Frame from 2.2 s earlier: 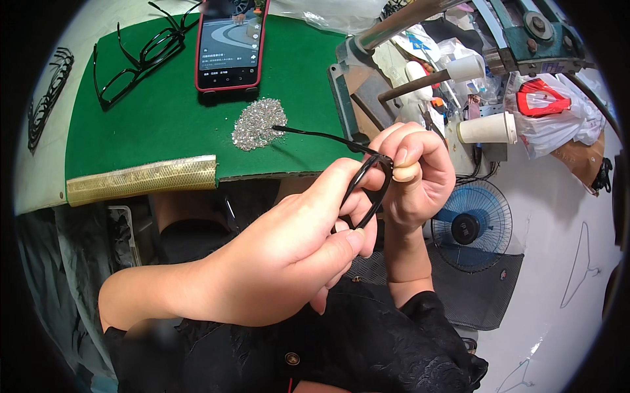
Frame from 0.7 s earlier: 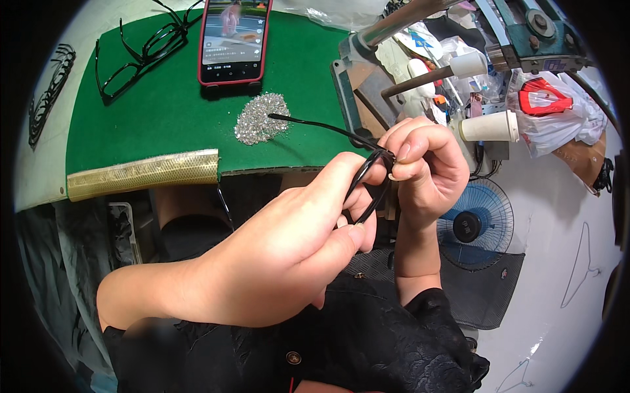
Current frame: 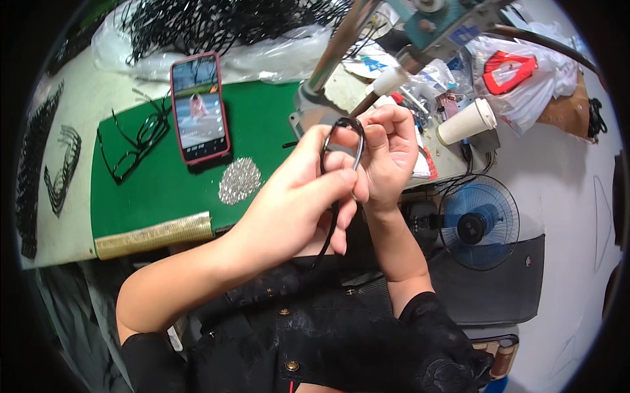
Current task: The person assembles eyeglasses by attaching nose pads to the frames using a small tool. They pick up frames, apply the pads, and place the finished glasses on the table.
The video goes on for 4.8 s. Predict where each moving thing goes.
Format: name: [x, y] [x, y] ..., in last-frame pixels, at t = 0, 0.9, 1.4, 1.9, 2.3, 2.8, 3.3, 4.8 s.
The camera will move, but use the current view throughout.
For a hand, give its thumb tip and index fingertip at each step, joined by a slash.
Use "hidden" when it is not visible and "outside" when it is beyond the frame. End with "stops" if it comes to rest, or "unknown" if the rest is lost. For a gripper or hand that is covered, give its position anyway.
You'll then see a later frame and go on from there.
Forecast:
black eyeglass frame: [340, 177] [392, 118] [399, 124] [394, 125] [392, 119] [401, 125] [395, 113] [237, 197]
press lever with red knob: [556, 47] [556, 47] [543, 63] [531, 78] [518, 92] [533, 82] [544, 76] hidden
left hand: [356, 170]/[357, 143] [410, 92]/[400, 83] [415, 96]/[405, 88] [410, 98]/[399, 91] [410, 95]/[397, 90] [411, 106]/[402, 95] [400, 98]/[397, 86] [200, 232]/[222, 195]
right hand: [371, 124]/[377, 119] [415, 142]/[411, 139] [567, 91]/[560, 82] [581, 111]/[562, 114] [570, 151]/[537, 141] unknown

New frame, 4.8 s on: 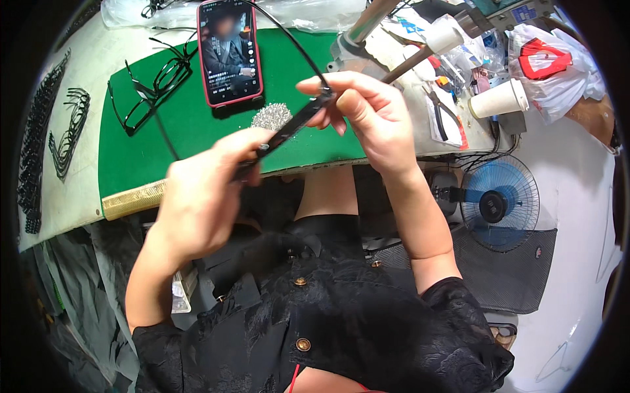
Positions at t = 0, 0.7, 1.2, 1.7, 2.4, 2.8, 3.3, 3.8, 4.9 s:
black eyeglass frame: [281, 136] [113, 191] [98, 163] [128, 152] [154, 143] [346, 163] [367, 171] stops
left hand: [230, 177]/[264, 132] [68, 186]/[88, 194] [118, 176]/[110, 126] [146, 166]/[134, 115] [164, 150]/[153, 89] [355, 194]/[361, 144] [365, 214]/[367, 156] [364, 217]/[373, 162] [362, 215]/[376, 164]
right hand: [332, 97]/[311, 93] [305, 138]/[306, 131] [299, 139]/[303, 133] [302, 140]/[306, 131] [307, 135]/[310, 134] [396, 129]/[384, 124] [387, 127]/[389, 130] [384, 130]/[387, 129] [395, 132]/[388, 134]

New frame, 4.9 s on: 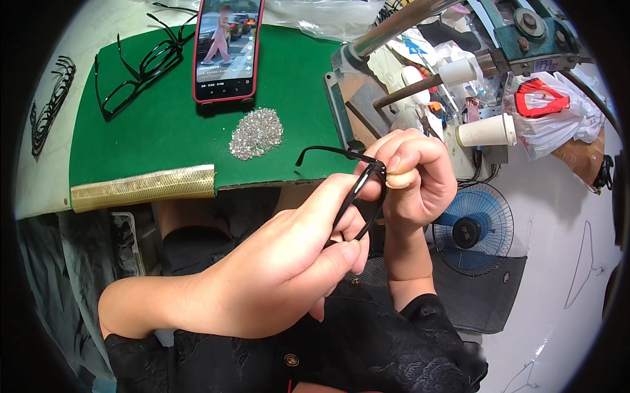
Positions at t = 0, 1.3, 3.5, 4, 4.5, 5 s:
black eyeglass frame: [356, 204] [407, 167] [466, 96] [453, 95] [370, 119] [28, 166]
press lever with red knob: [594, 95] [594, 95] [565, 126] hidden hidden hidden
left hand: [352, 249]/[369, 193] [431, 180]/[428, 146] [475, 104]/[470, 99] [466, 96]/[457, 85] [344, 150]/[370, 129] unknown
right hand: [398, 166]/[386, 163] [445, 119]/[440, 112] [598, 192]/[576, 170] [601, 142]/[598, 116] [399, 126]/[399, 111] [341, 146]/[334, 131]

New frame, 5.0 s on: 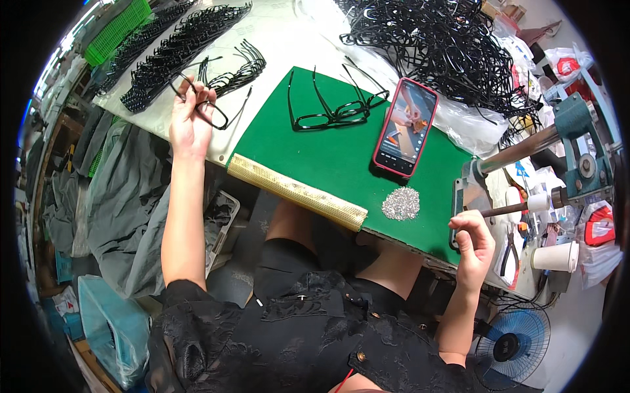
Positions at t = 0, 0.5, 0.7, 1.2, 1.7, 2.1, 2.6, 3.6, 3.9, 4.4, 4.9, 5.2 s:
black eyeglass frame: [200, 102] [212, 109] [209, 122] [222, 93] [235, 46] [235, 5] hidden hidden hidden hidden hidden hidden
black eyeglass frame: [360, 106] [360, 106] [360, 106] [360, 106] [360, 106] [360, 106] [360, 106] [287, 107] [370, 187] [370, 184] [375, 190] [376, 190]
stack of black eyeglass frames: [236, 75] [236, 75] [236, 75] [235, 78] [237, 41] [237, 2] hidden hidden hidden hidden hidden hidden
left hand: [188, 91]/[191, 80] [217, 111]/[212, 91] [204, 123]/[205, 115] [238, 84]/[235, 64] [225, 47]/[239, 38] [224, 3]/[232, 1] [290, 14]/[301, 6] [302, 86]/[317, 57] [371, 194]/[382, 145] [368, 198]/[384, 167] [369, 200]/[385, 175] [370, 199]/[388, 176]
right hand: [457, 233]/[454, 222] [410, 232]/[408, 229] [367, 230]/[365, 226] [310, 211]/[309, 202] [324, 203]/[328, 193] [317, 187]/[320, 180] [318, 193]/[323, 184] [429, 243]/[429, 230] [424, 229]/[425, 218] [427, 237]/[428, 232] [427, 236]/[428, 233] [422, 237]/[425, 232]

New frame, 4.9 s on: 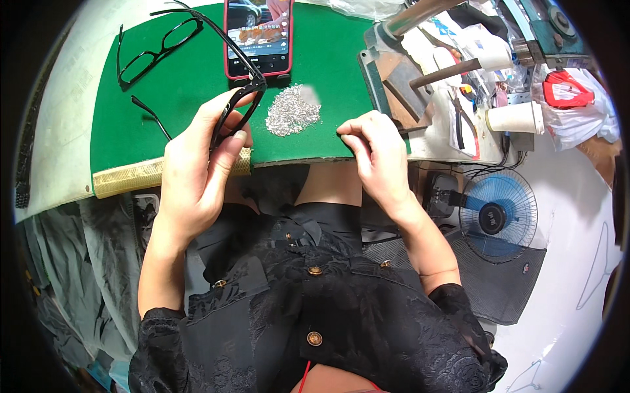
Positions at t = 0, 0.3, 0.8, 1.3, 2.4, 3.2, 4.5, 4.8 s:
black eyeglass frame: [232, 120] [233, 119] [233, 125] [361, 168] [392, 201] [394, 204] [391, 198] [393, 197]
left hand: [235, 135]/[243, 89] [236, 134]/[247, 90] [241, 140]/[247, 96] [372, 190]/[388, 105] [405, 246]/[410, 171] [387, 242]/[402, 179] [388, 237]/[400, 179] [390, 234]/[402, 177]
right hand: [349, 136]/[348, 131] [343, 139]/[344, 132] [339, 139]/[346, 136] [418, 162]/[419, 151] [456, 173]/[435, 158] [422, 166]/[426, 164] stops

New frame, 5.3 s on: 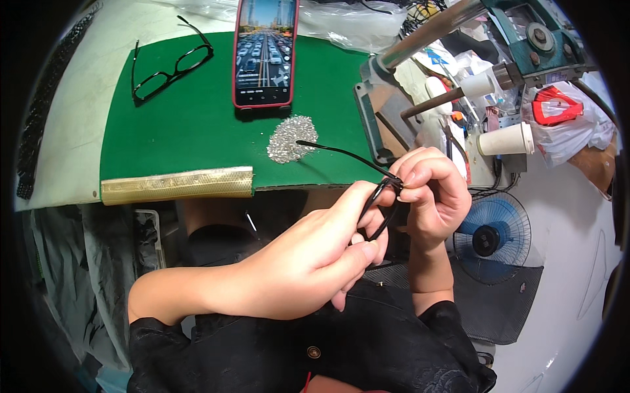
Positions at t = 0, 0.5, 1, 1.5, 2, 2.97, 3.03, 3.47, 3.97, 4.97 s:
black eyeglass frame: [376, 211] [361, 218] [359, 216] [361, 213] [390, 196] [471, 117] [468, 117] [475, 123] [475, 126] [471, 117]
left hand: [375, 248]/[389, 197] [381, 236]/[389, 187] [377, 227]/[388, 184] [377, 225]/[387, 182] [416, 196]/[416, 157] [495, 101]/[479, 81] [495, 102]/[479, 83] [498, 106]/[486, 92] [496, 108]/[485, 93] [493, 100]/[482, 86]
right hand: [399, 185]/[406, 181] [398, 173]/[401, 163] [389, 233]/[399, 156] [388, 231]/[399, 155] [445, 197]/[423, 135] [469, 170]/[464, 148] [475, 169]/[469, 146] [535, 157]/[530, 135] unknown

